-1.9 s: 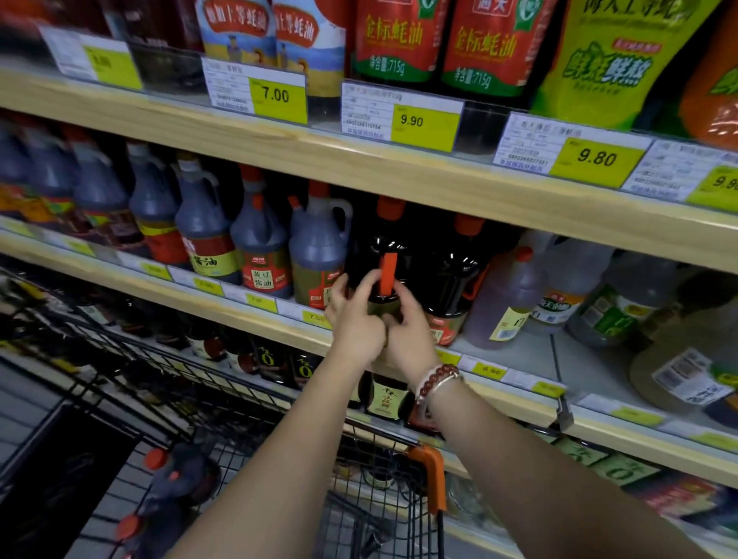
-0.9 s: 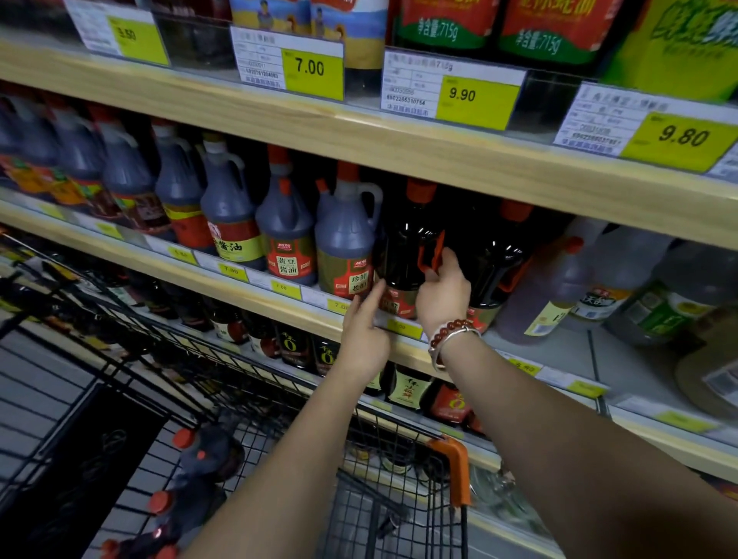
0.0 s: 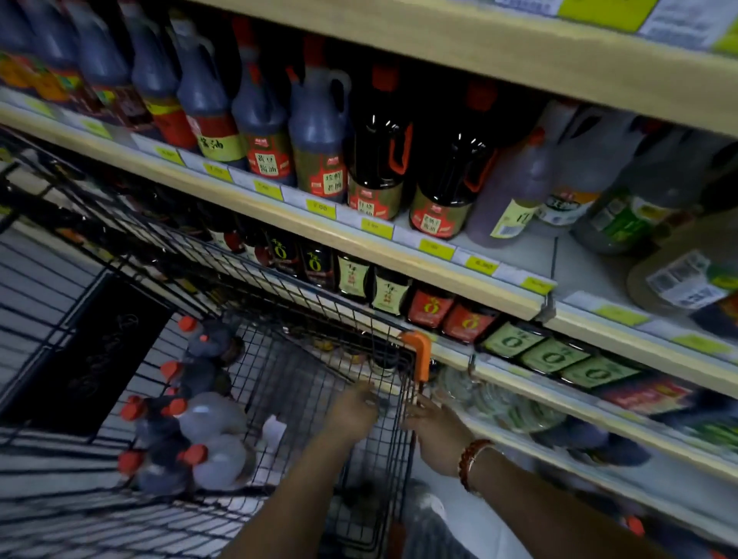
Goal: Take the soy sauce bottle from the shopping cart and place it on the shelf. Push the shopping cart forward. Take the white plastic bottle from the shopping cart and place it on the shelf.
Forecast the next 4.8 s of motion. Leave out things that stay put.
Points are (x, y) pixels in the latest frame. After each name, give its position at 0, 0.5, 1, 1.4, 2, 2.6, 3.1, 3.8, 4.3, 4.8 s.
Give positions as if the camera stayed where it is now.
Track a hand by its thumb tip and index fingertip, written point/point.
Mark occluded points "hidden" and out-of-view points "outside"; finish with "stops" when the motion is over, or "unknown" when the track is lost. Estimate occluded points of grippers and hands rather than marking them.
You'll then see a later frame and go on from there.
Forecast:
black wire shopping cart: (219, 363) (234, 403) (248, 458) (292, 520) (405, 544) (398, 388) stops
white plastic bottle with orange label: (221, 463) (221, 463) (221, 463) (221, 463) (221, 463) (221, 463) (384, 540) (396, 535) (390, 412) (408, 294)
white plastic bottle with green label: (212, 417) (212, 417) (212, 417) (212, 417) (212, 417) (212, 417) (362, 482) (431, 475) (473, 393) (512, 288)
left hand: (373, 406)/(374, 384) (415, 485)/(408, 474) outside/(429, 531) outside outside outside outside outside (472, 492)/(474, 522) (623, 398)/(643, 412)
right hand: (428, 433)/(394, 420) (445, 461)/(401, 453) (484, 522)/(433, 506) outside outside outside outside (451, 535)/(457, 537) (554, 455)/(572, 474) outside

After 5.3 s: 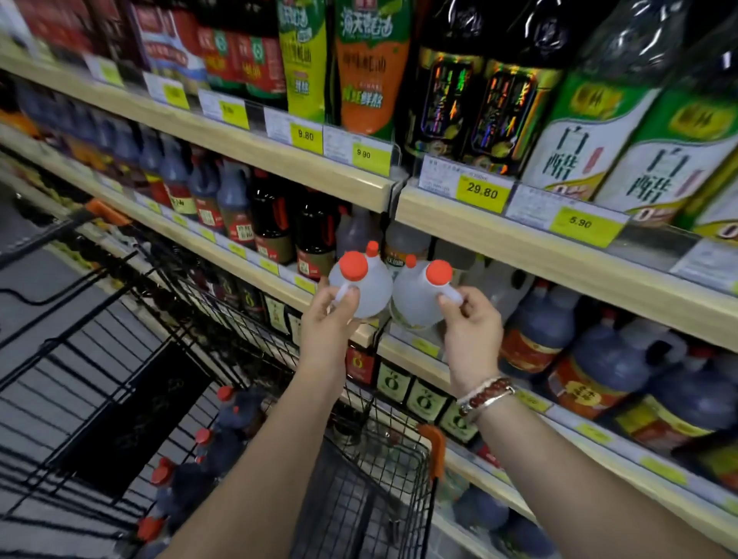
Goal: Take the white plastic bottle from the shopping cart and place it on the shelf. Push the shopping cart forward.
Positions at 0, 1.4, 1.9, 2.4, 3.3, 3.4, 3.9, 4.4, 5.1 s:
black wire shopping cart: (213, 432) (213, 432) (213, 432) (213, 432) (213, 432) (213, 432) (213, 432) (213, 432) (268, 474)
white plastic bottle with orange label: (360, 286) (381, 267) (385, 268) (385, 268) (384, 263) (384, 264) (391, 269) (382, 279) (382, 279)
white plastic bottle with green label: (422, 295) (423, 279) (424, 279) (426, 280) (437, 284) (435, 285) (438, 286) (427, 299) (427, 299)
left hand: (357, 283)/(364, 285) (373, 237)/(376, 243) (368, 250)/(371, 245) (361, 241)/(361, 235) (395, 297)/(389, 269) (366, 265)/(357, 255) (370, 239)/(369, 261) (342, 314)/(345, 318) outside
right hand: (442, 293)/(437, 301) (445, 296)/(459, 285) (456, 269)/(462, 269) (462, 271)/(465, 283) (422, 332)/(442, 298) (423, 331)/(439, 308) (409, 327)/(434, 310) (420, 383)/(432, 368) outside/(411, 557)

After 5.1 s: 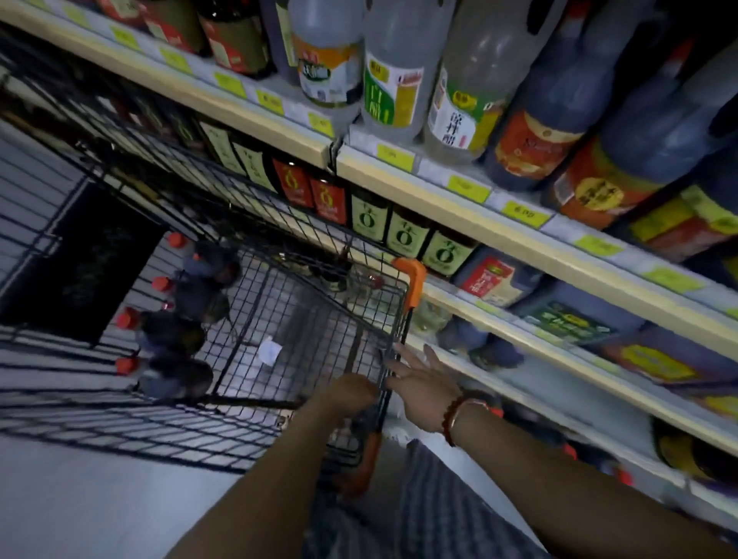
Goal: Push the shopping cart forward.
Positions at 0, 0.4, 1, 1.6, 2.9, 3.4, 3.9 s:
black wire shopping cart: (208, 311) (192, 325) (213, 386) (302, 441) (417, 521) (402, 501) (402, 501)
dark sauce jug with dark red label: (171, 377) (171, 377) (171, 377) (171, 377) (171, 377) (171, 377) outside
dark sauce jug with brown label: (166, 333) (166, 333) (166, 333) (166, 333) (166, 333) (166, 333) (354, 514)
left hand: (375, 399)/(373, 403) (387, 444)/(384, 430) (394, 537)/(394, 517) outside outside outside outside
right hand: (413, 390)/(383, 375) (404, 421)/(372, 409) (414, 512)/(394, 489) (566, 550)/(503, 511) outside outside (380, 536)/(374, 522)

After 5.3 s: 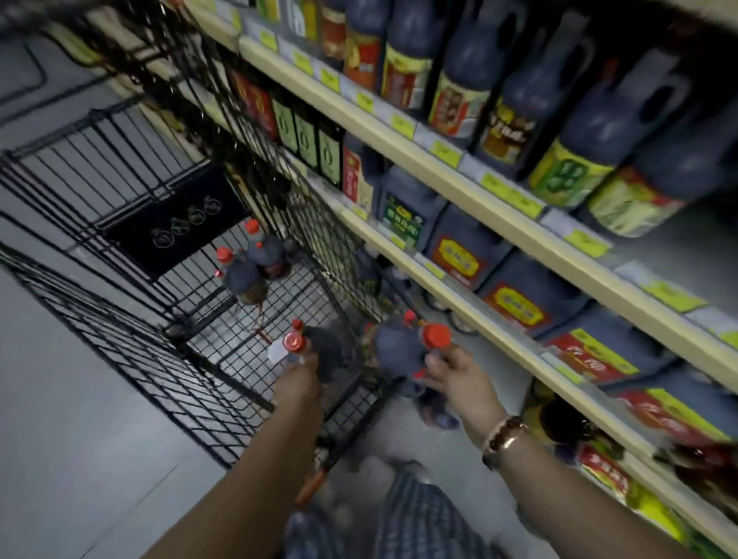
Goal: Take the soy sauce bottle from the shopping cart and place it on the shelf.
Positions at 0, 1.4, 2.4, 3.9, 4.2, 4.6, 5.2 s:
dark sauce jug with dark red label: (314, 352) outside outside (730, 199) stops
dark sauce jug with brown label: (400, 347) outside outside outside stops
left hand: (308, 351)/(314, 365) outside (713, 242)/(727, 215) (706, 263)/(713, 232) (543, 260)/(554, 256) (282, 335)/(280, 320) (174, 295)/(159, 279)
right hand: (428, 360)/(424, 368) outside outside (732, 287)/outside (596, 286)/(577, 271) (391, 343)/(378, 344) (301, 265)/(294, 274)

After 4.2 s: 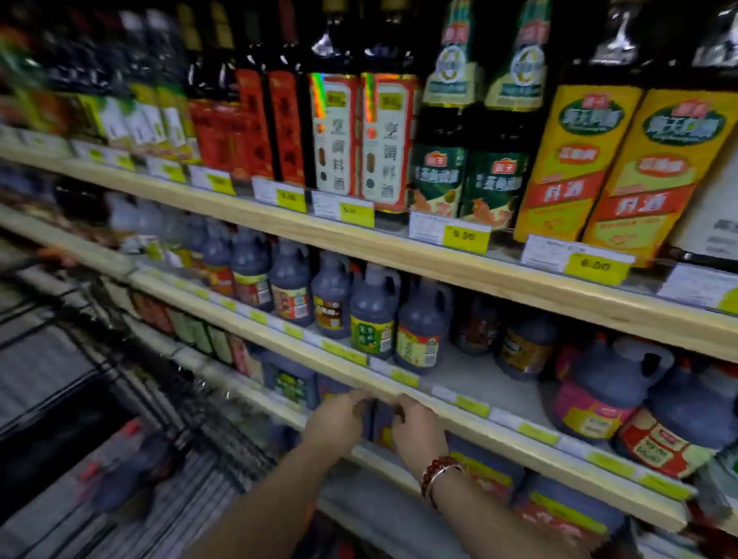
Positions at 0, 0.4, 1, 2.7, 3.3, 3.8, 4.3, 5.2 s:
dark sauce jug with brown label: (119, 491) (119, 491) (119, 491) (106, 516) (105, 532) (177, 499) (324, 436) (413, 350)
dark sauce jug with dark red label: (156, 454) (156, 454) (156, 454) (174, 481) (204, 508) (250, 550) (416, 530) (491, 350)
left hand: (359, 403)/(373, 396) (119, 558)/(124, 538) outside (90, 530)/(93, 535) (110, 522)/(108, 530) (165, 489)/(171, 490) (297, 423)/(305, 408) (393, 335)/(402, 334)
right hand: (399, 415)/(388, 406) (236, 528)/(224, 533) (158, 464)/(153, 476) (151, 486)/(171, 485) unknown

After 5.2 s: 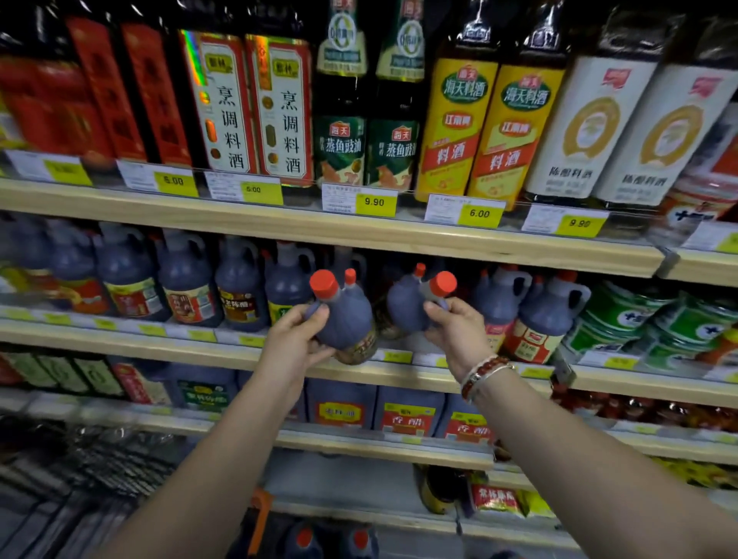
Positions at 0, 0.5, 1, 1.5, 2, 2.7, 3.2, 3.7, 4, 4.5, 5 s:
dark sauce jug with brown label: (345, 319) (350, 336) (408, 323) (446, 310) (439, 314) (436, 309) (440, 304) (431, 302) (433, 306) (434, 313) (434, 313)
dark sauce jug with dark red label: (413, 302) (396, 302) (397, 300) (398, 298) (398, 298) (396, 307) (391, 300) (384, 293) (388, 303) stops
left hand: (325, 308)/(333, 306) (337, 317)/(341, 323) (403, 310)/(410, 313) (457, 288)/(461, 292) (428, 304)/(426, 293) (405, 289)/(405, 285) (435, 292)/(426, 281) (410, 297)/(405, 273) (390, 318)/(378, 279) (333, 410)/(306, 386) outside
right hand: (423, 309)/(432, 312) (401, 281)/(398, 281) (441, 340)/(438, 333) (456, 344)/(465, 311) (456, 348)/(455, 318) (434, 327)/(458, 324) (430, 333)/(453, 338) (428, 341)/(446, 333) (441, 346)/(454, 337) (402, 425)/(400, 425) (330, 555)/(315, 541)

